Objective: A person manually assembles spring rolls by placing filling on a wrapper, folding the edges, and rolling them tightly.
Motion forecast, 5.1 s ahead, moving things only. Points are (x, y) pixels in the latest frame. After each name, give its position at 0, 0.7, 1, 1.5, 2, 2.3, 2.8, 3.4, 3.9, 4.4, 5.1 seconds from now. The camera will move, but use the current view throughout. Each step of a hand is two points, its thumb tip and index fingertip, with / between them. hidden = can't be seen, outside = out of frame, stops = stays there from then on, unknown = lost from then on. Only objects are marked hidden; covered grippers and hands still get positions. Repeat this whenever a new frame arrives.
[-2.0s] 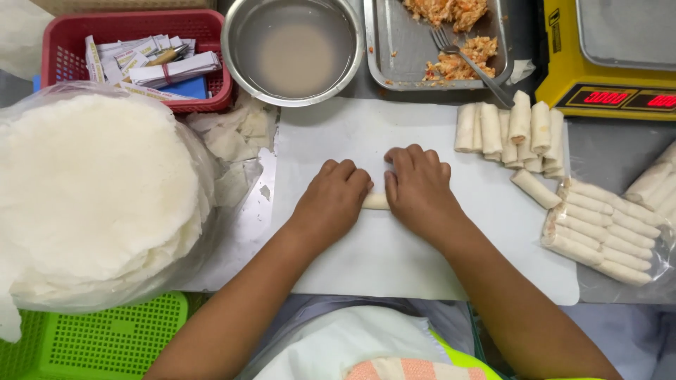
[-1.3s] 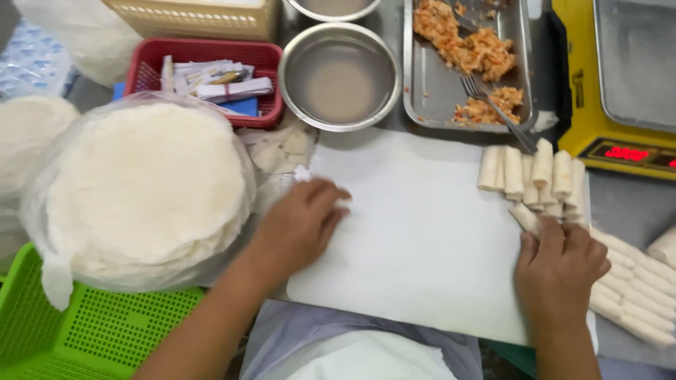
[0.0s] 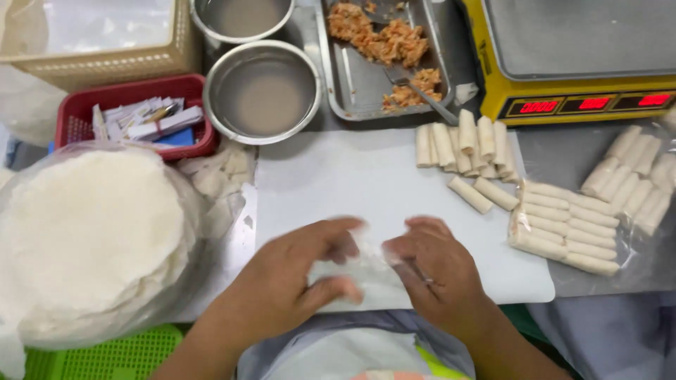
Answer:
spring roll: (495, 193) (426, 206) (434, 220) (420, 238) (413, 253) (413, 253) (395, 243) (398, 247) (397, 247) hidden hidden
spring roll: (470, 194) (414, 205) (429, 233) (409, 251) (407, 255) (409, 260) (390, 249) (394, 257) hidden hidden hidden
spring roll: (424, 146) (424, 146) (424, 146) (424, 146) (424, 146) (422, 135) (405, 231) (409, 238) stops
spring roll: (434, 146) (434, 146) (434, 146) (434, 146) (434, 146) (434, 146) (434, 146) (419, 174) (423, 223) (423, 236) (426, 242)
spring roll: (444, 146) (444, 146) (444, 146) (444, 146) (444, 146) (444, 146) (444, 146) (428, 172) (421, 200) (420, 198) (437, 234)
clear plastic bag: (370, 251) (278, 217) stops
left hand: (357, 292)/(360, 225) (391, 223)/(398, 192) (413, 232)/(421, 213) (384, 240)/(396, 240) (392, 246)/(403, 233) (425, 268)/(407, 233) (403, 262)/(389, 219) (418, 268)/(398, 214) (422, 261)/(404, 213) (429, 269)/(417, 217) (429, 256)/(428, 212)
right hand: (396, 260)/(388, 249) (426, 228)/(425, 215) (440, 238)/(440, 223) (430, 253)/(427, 238) (420, 251)/(416, 246) (411, 156)/(425, 142) (415, 248)/(413, 232) (428, 190)/(432, 166) (434, 243)/(431, 225) (432, 216)/(432, 202) (436, 244)/(436, 230)

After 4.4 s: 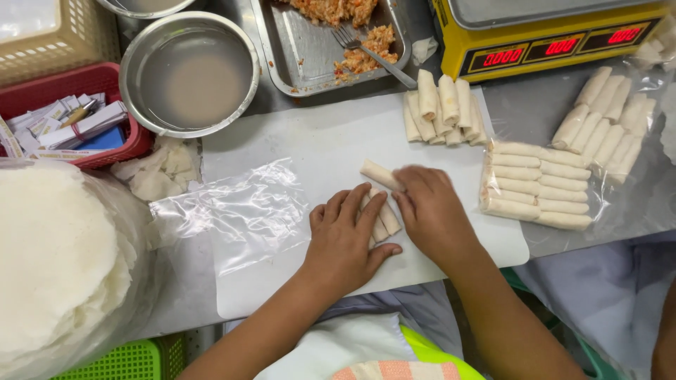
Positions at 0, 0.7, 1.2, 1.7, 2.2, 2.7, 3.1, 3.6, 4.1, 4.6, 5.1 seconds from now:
spring roll: hidden hidden (363, 231) (358, 227) (343, 241) (348, 236) (357, 242) (358, 244) (358, 244) (369, 237) (358, 238)
spring roll: hidden hidden hidden (347, 234) (328, 248) (336, 246) (354, 255) (354, 257) (352, 257) (367, 251) (355, 252)
spring roll: (377, 226) (375, 222) (373, 219) (357, 223) (357, 223) (357, 223) (349, 228) (353, 229) (352, 229) (361, 224) (349, 224)
spring roll: (388, 216) (390, 223) (383, 210) (369, 217) (369, 217) (369, 217) (350, 215) stops
spring roll: (381, 175) (399, 214) (389, 207) (389, 207) (389, 207) (376, 208) (358, 202) (361, 199) (358, 199) (349, 196) (353, 196)
spring roll: (449, 100) (449, 100) (461, 94) (412, 192) (396, 206) (391, 199) (363, 189) (367, 181) (362, 182) (346, 183) (349, 182)
left hand: (398, 249)/(382, 195) (398, 235)/(393, 188) (389, 244)/(373, 193) (362, 272)/(335, 207) (338, 263)/(324, 211) (340, 277)/(330, 217) (360, 256)/(345, 234) (356, 265)/(352, 225) (352, 262)/(351, 226) (374, 260)/(367, 214) (335, 182)/(329, 149)
right hand: (397, 192)/(396, 177) (403, 222)/(402, 207) (470, 111)/(471, 91) (428, 207)/(426, 197) (347, 270)/(353, 258) (391, 235)/(384, 213) (379, 194)/(368, 177) (380, 194)/(378, 190) (378, 194)/(367, 183) (372, 187)/(345, 171) (365, 182)/(351, 176)

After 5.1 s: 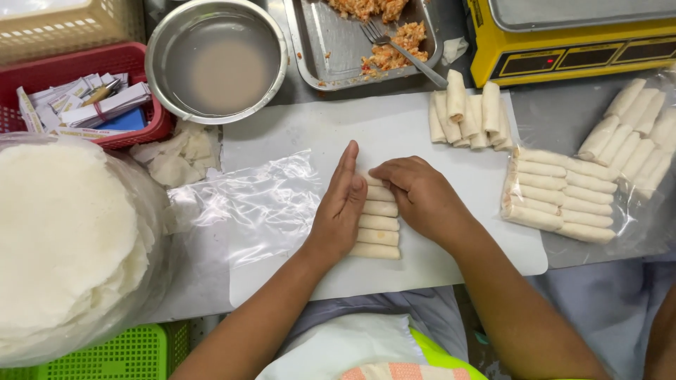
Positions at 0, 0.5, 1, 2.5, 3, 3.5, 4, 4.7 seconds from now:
spring roll: (376, 236) (372, 233) (365, 228) (355, 287) (332, 268) (314, 259) (295, 250) hidden
spring roll: (375, 251) (371, 246) (364, 240) (355, 302) (329, 283) (307, 270) (285, 258) hidden
spring roll: (377, 223) (371, 220) (362, 218) (344, 281) (331, 263) (315, 254) (300, 246) hidden
spring roll: (379, 209) (367, 206) (360, 205) (340, 269) (331, 250) (320, 244) (309, 238) hidden
spring roll: (379, 194) (372, 191) hidden (349, 252) (335, 235) (328, 231) (320, 227) hidden
spring roll: (373, 179) (369, 178) (359, 178) (349, 239) (340, 221) (335, 220) (330, 218) hidden
clear plastic bag: (247, 204) (247, 204) (247, 204) (270, 208) (275, 214) (273, 220) (274, 217) (275, 196)
left hand: (361, 179)/(354, 144) (352, 179)/(348, 148) (350, 183)/(339, 152) (331, 264)/(334, 242) (300, 277)/(298, 255) (305, 287)/(302, 268) (309, 289)/(308, 270) (330, 252)/(320, 241)
right hand: (388, 180)/(373, 173) (358, 271)/(356, 183) (354, 257)/(351, 181) (354, 323)/(341, 261) (322, 320)/(331, 272) (306, 279)/(296, 239) (315, 290)/(338, 246) (342, 244)/(342, 245)

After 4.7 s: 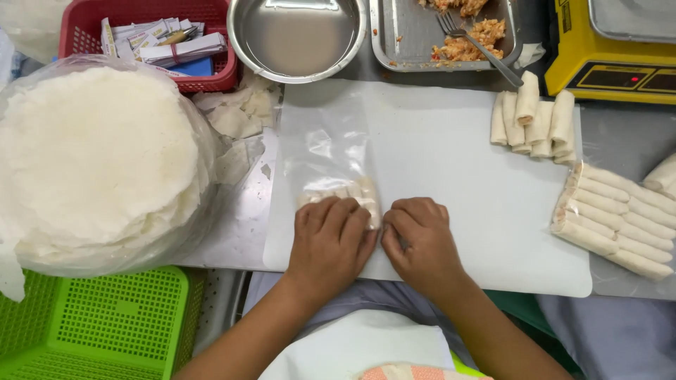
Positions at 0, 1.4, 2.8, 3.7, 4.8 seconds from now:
spring roll: hidden (306, 183) (315, 184) (312, 212) (302, 218)
spring roll: hidden (293, 178) (303, 191) (307, 223) (294, 230)
spring roll: hidden (318, 185) (326, 178) (317, 200) (311, 207)
spring roll: hidden (331, 189) (337, 170) (325, 191) (317, 194)
spring roll: hidden (345, 192) (348, 161) (336, 181) (323, 181)
spring roll: hidden (357, 193) (358, 154) (347, 173) (331, 171)
clear plastic bag: (330, 164) (321, 180) (332, 184) (344, 204) (333, 214)
left hand: (375, 228)/(367, 215) (352, 235)/(327, 203) (340, 267)/(338, 253) (295, 204)/(290, 188) (282, 226)/(271, 198)
right hand: (386, 224)/(385, 226) (362, 228)/(368, 189) (347, 254)/(330, 231) (374, 226)/(354, 215) (354, 246)/(315, 231)

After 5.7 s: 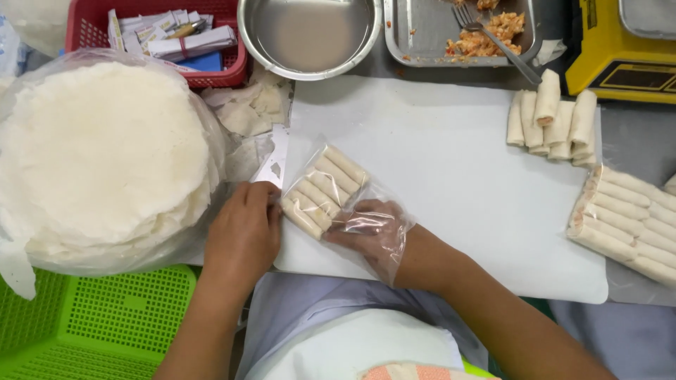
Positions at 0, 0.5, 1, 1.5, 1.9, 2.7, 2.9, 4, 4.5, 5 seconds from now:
spring roll: (309, 210) (301, 225) (302, 224) (303, 217) (301, 207) (305, 219) (305, 222) hidden hidden hidden
spring roll: (301, 218) (294, 238) (297, 236) (297, 231) (297, 223) (298, 233) (298, 235) hidden hidden hidden
spring roll: (318, 198) (308, 214) (307, 210) (306, 204) (306, 193) (311, 206) (312, 208) hidden hidden hidden
spring roll: (327, 187) (313, 202) (311, 196) (310, 189) (311, 180) (311, 187) (316, 194) hidden hidden hidden
spring roll: (336, 175) (320, 191) (318, 183) (314, 175) (318, 168) (315, 175) (321, 180) hidden hidden hidden
spring roll: (346, 165) (327, 179) (326, 172) (318, 162) (325, 157) (320, 162) (327, 168) hidden hidden hidden
clear plastic bag: (346, 211) (344, 219) (342, 211) (344, 210) (342, 207) (340, 206) (345, 210) (374, 206) (470, 212) (596, 102)
left hand: (273, 210)/(273, 196) (354, 282)/(371, 274) (281, 186)/(277, 168) (287, 178)/(285, 169) (281, 198)/(278, 176) (320, 224)/(338, 212) (309, 169)/(309, 163) (369, 238)/(372, 177) (378, 260)/(384, 224) (341, 228)/(342, 211)
right hand: (359, 245)/(326, 236) (346, 258)/(334, 253) (373, 228)/(348, 195) (368, 231)/(328, 198) (357, 225)/(331, 216) (350, 239)/(334, 238) (355, 243)/(319, 231) (488, 210)/(481, 189) (495, 219)/(470, 208) outside

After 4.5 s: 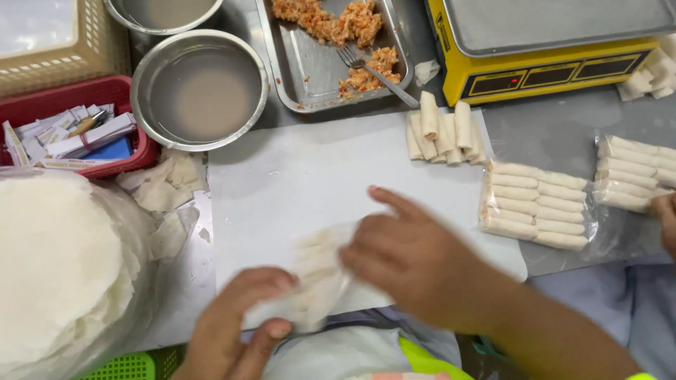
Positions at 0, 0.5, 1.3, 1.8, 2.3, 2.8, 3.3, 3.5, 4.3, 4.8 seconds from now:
clear plastic bag: (317, 274) (406, 158) (513, 20) stops
bunch of spring rolls: (423, 129) (423, 129) (386, 163) (500, 9) (514, 8) stops
spring roll: hidden hidden (429, 139) (429, 139) (431, 146) (412, 154) (383, 184) (370, 189) stops
spring roll: hidden hidden (445, 140) (445, 140) (445, 138) (424, 159) (404, 179) (407, 175) (422, 185) (422, 185)
spring roll: hidden hidden (458, 127) (458, 127) (458, 116) (436, 138) (430, 170) (427, 183) (282, 278) (271, 282)
spring roll: hidden hidden hidden hidden hidden hidden hidden hidden (575, 27) (552, 7)
left hand: (280, 321)/(284, 284) (274, 282)/(273, 265) (273, 287)/(273, 278) (265, 286)/(268, 282) (266, 287)/(269, 281) (267, 286)/(269, 281) (266, 287)/(268, 280) (265, 287)/(268, 281) (286, 256)/(289, 242) (275, 260)/(278, 248)
right hand: (366, 260)/(347, 254) outside/(573, 12) (396, 180)/(379, 144) outside (424, 150)/(444, 128) (422, 168)/(419, 162) (406, 185)/(396, 181) (410, 161)/(406, 158) outside outside

